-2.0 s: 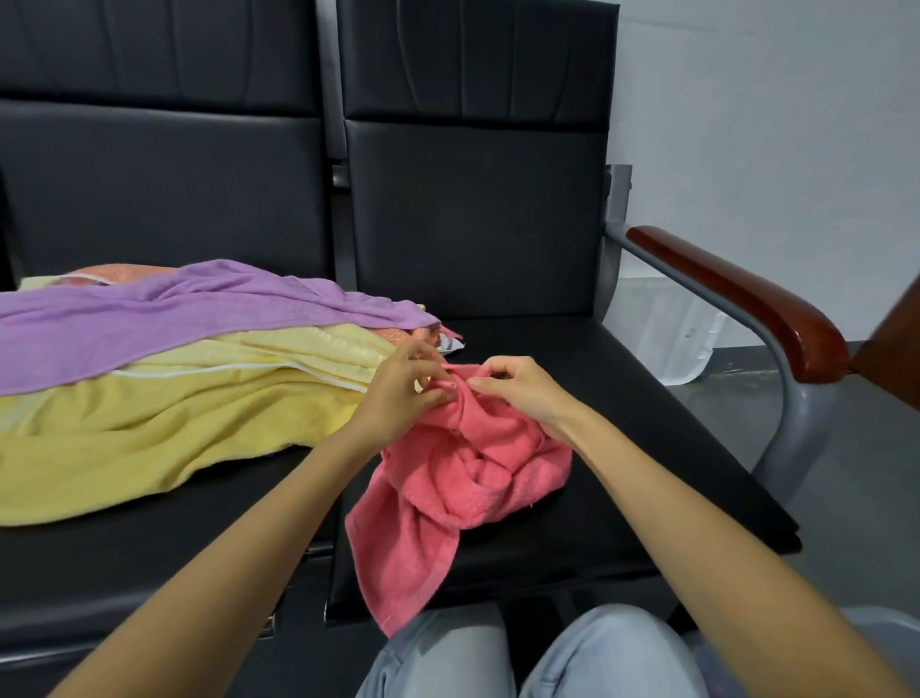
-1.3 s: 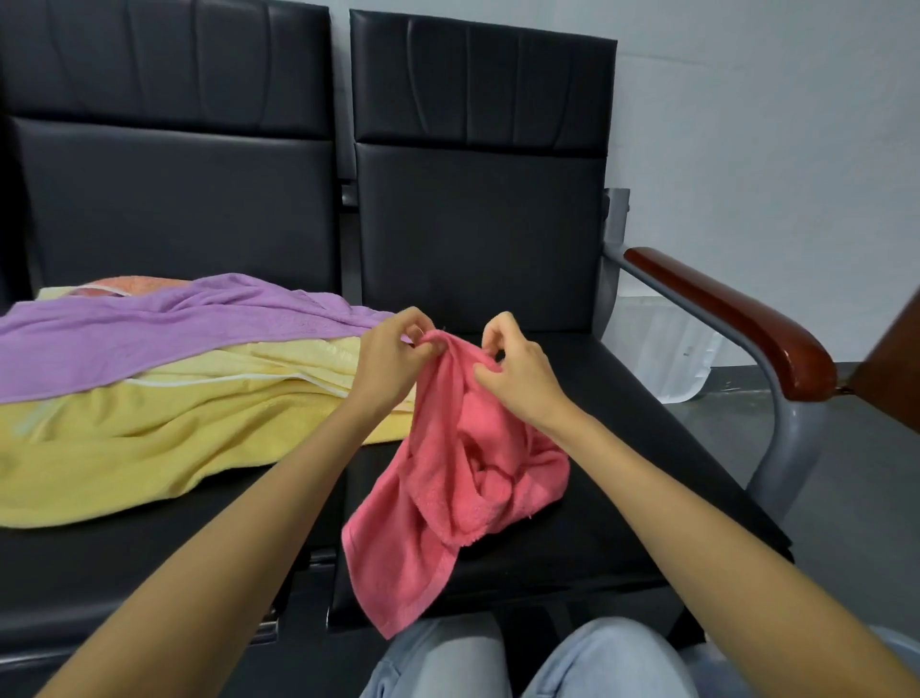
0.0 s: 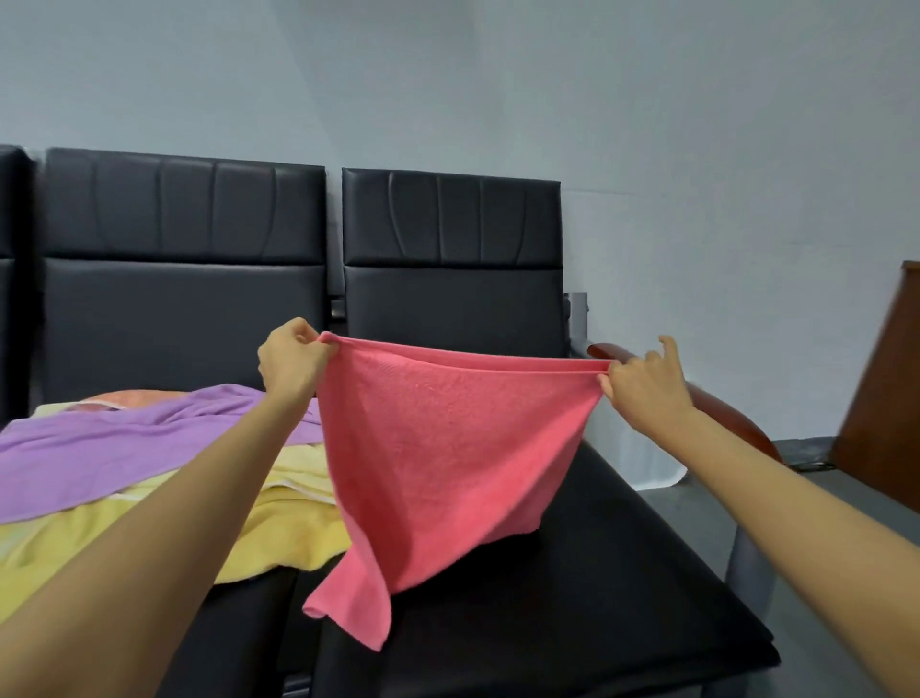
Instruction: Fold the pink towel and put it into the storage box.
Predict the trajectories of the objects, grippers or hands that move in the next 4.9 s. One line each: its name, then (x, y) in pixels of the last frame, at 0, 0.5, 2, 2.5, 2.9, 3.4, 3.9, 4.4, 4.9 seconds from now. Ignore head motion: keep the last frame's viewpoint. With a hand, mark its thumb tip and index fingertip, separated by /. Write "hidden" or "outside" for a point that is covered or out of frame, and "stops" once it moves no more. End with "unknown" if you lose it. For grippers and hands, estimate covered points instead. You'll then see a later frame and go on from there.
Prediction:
pink towel: (438, 453) (458, 386) (525, 463) (527, 567) (512, 524) (504, 533) (507, 531) (501, 578) (534, 589)
left hand: (330, 341)/(322, 345) (300, 287)/(289, 282) (401, 418)/(401, 415) (418, 539)/(418, 530) (405, 457)/(400, 456) (414, 485)/(391, 479) (407, 452)/(402, 468) (530, 473)/(523, 491) (514, 524)/(513, 513)
right hand: (620, 380)/(627, 392) (640, 285)/(630, 299) (720, 440)/(701, 431) (703, 534)/(694, 533) (646, 472)/(635, 468) (625, 492)/(625, 466) (476, 518)/(483, 493) (557, 499)/(525, 518) (590, 552)/(589, 552)

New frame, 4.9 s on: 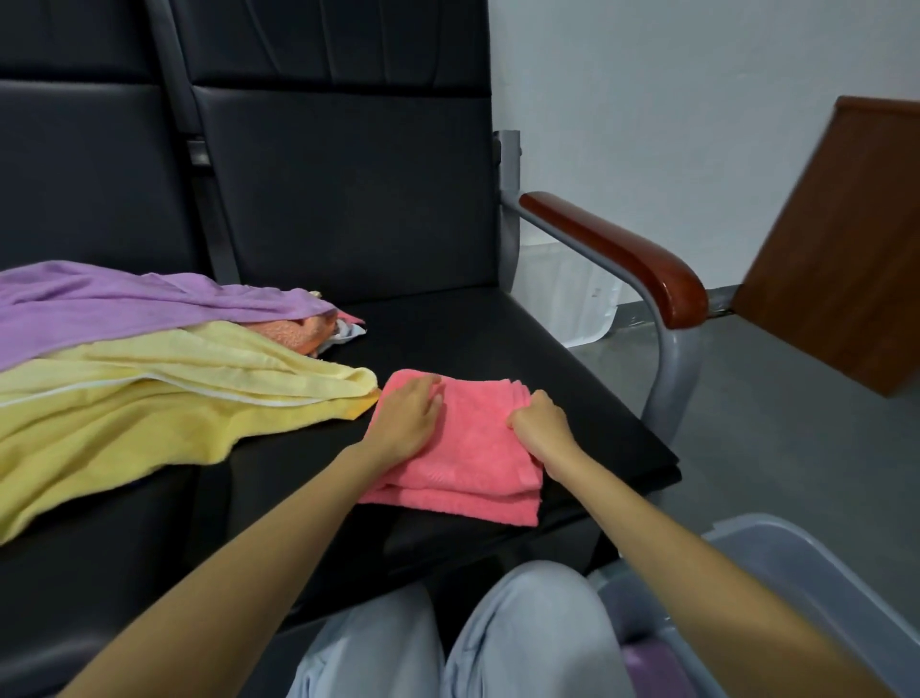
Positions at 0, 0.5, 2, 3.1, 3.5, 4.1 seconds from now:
pink towel: (463, 449) (462, 448) (813, 610) outside outside outside
left hand: (439, 391)/(440, 380) (444, 437)/(451, 400) (722, 527)/(752, 528) (621, 664)/(601, 639) (639, 643)/(619, 618) outside
right hand: (518, 409)/(518, 408) (535, 430)/(525, 383) (911, 627)/(900, 611) outside outside outside

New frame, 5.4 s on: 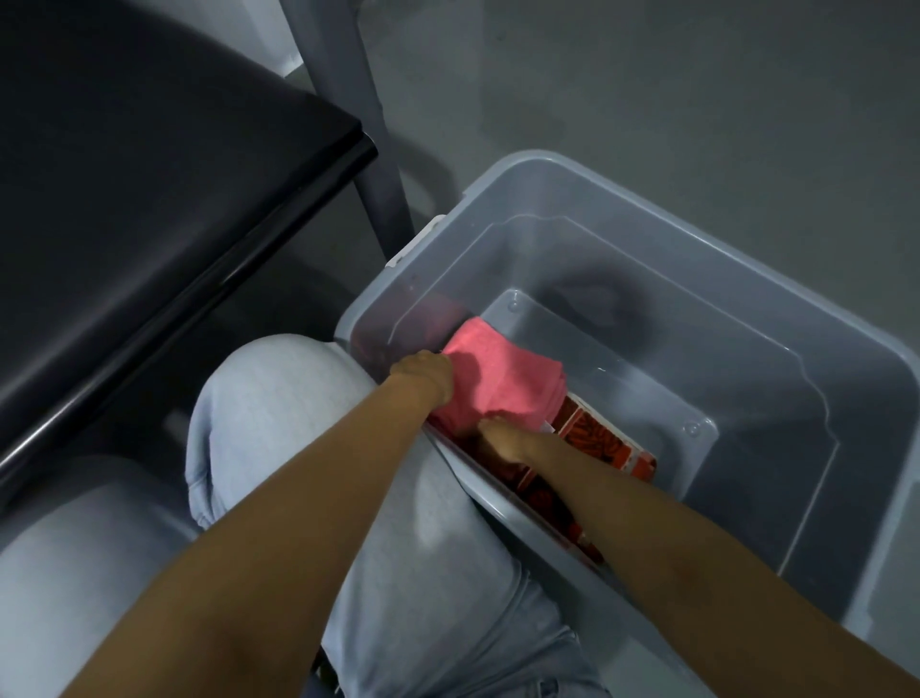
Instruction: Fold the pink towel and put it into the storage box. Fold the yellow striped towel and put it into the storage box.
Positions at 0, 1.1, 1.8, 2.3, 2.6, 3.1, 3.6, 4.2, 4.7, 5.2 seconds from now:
left hand: (433, 376)/(433, 366) outside outside outside outside outside outside outside outside outside
right hand: (475, 435)/(471, 431) outside outside outside (35, 37)/(46, 50) outside (19, 162)/(94, 183) outside outside outside

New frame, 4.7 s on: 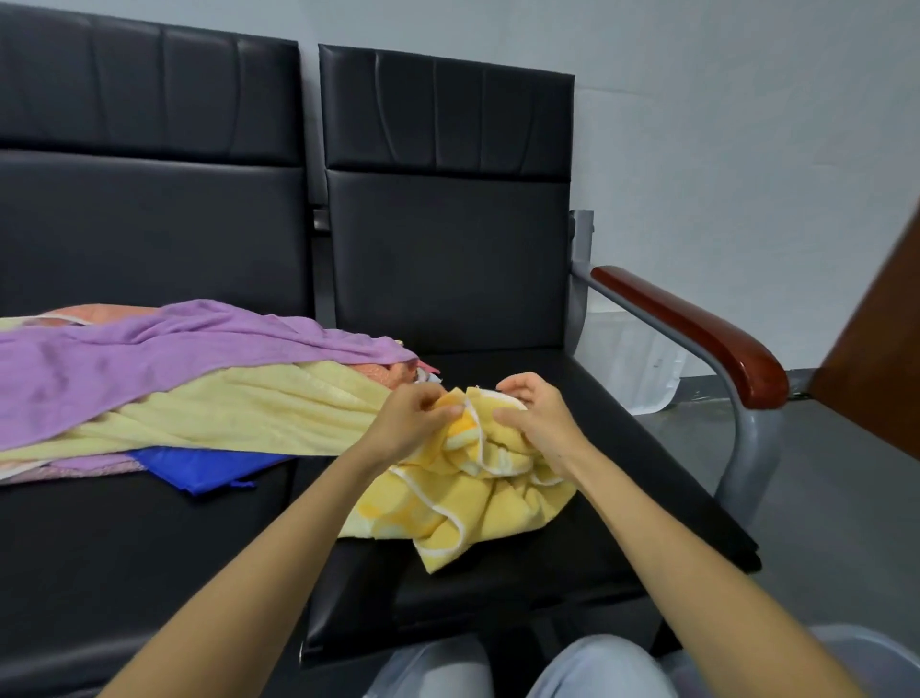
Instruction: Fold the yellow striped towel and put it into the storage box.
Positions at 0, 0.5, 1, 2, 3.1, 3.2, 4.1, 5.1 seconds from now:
yellow striped towel: (463, 482) (460, 497) (453, 432) (466, 416) (494, 280) (500, 282) (513, 275) (510, 462)
left hand: (461, 406)/(449, 424) (467, 419)/(462, 409) (379, 291)/(382, 297) (294, 251)/(303, 251) (325, 126)/(333, 135) (331, 123)/(336, 132) (373, 162)/(367, 165) (400, 379)/(400, 379)
right hand: (496, 409)/(493, 388) (469, 409)/(472, 396) (545, 364)/(553, 351) (615, 296)/(613, 304) (732, 142)/(708, 149) (756, 134)/(726, 133) (724, 189)/(703, 180) (647, 412)/(645, 405)

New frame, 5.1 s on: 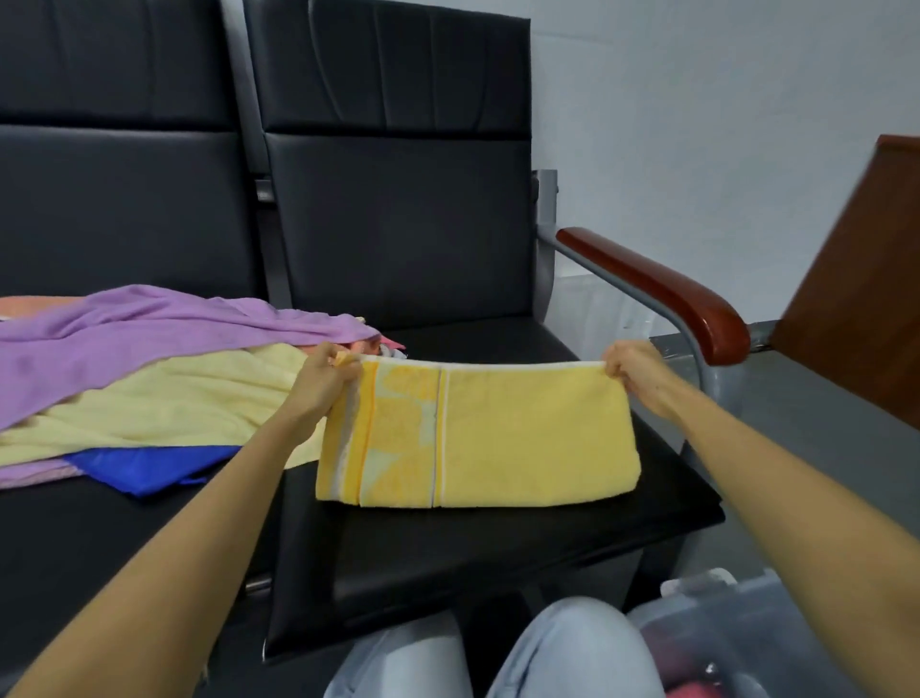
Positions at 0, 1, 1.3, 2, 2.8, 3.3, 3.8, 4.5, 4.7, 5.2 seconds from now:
yellow striped towel: (477, 435) (468, 427) (471, 433) (532, 469) (539, 473) (772, 612) outside outside outside outside
left hand: (358, 357)/(358, 357) (365, 386)/(347, 402) (382, 338)/(374, 351) (501, 412)/(528, 406) (454, 454)/(451, 427) (632, 494)/(652, 484) (703, 694)/(698, 666) (672, 693)/(664, 670) (673, 695)/(663, 671) (680, 697)/(671, 676)
right hand: (613, 375)/(611, 368) (458, 382)/(477, 369) (449, 384)/(462, 380) (551, 439)/(554, 446) (561, 442)/(578, 416) (751, 560)/(737, 528) outside outside outside outside

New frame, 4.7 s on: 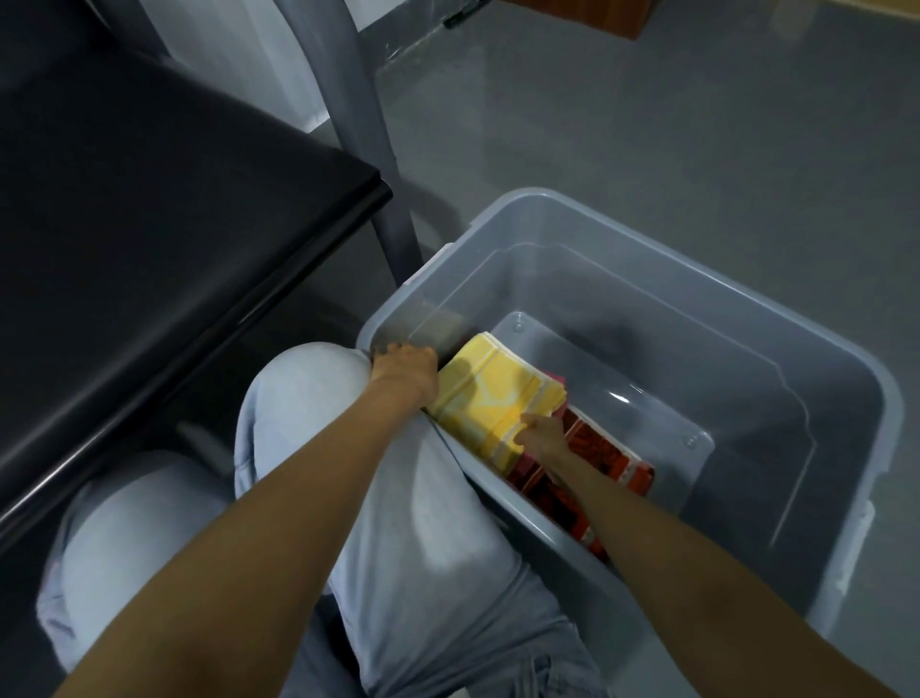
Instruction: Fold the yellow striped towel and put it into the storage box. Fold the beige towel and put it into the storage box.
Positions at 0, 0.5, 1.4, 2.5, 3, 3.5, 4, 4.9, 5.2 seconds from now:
yellow striped towel: (493, 397) (496, 388) (270, 409) (270, 409) (270, 409) (270, 409) (270, 409) hidden hidden
left hand: (419, 367)/(416, 354) (423, 366)/(421, 354) outside outside outside (47, 333)/(20, 307) outside outside outside
right hand: (524, 441)/(524, 417) (460, 441)/(457, 420) outside unknown

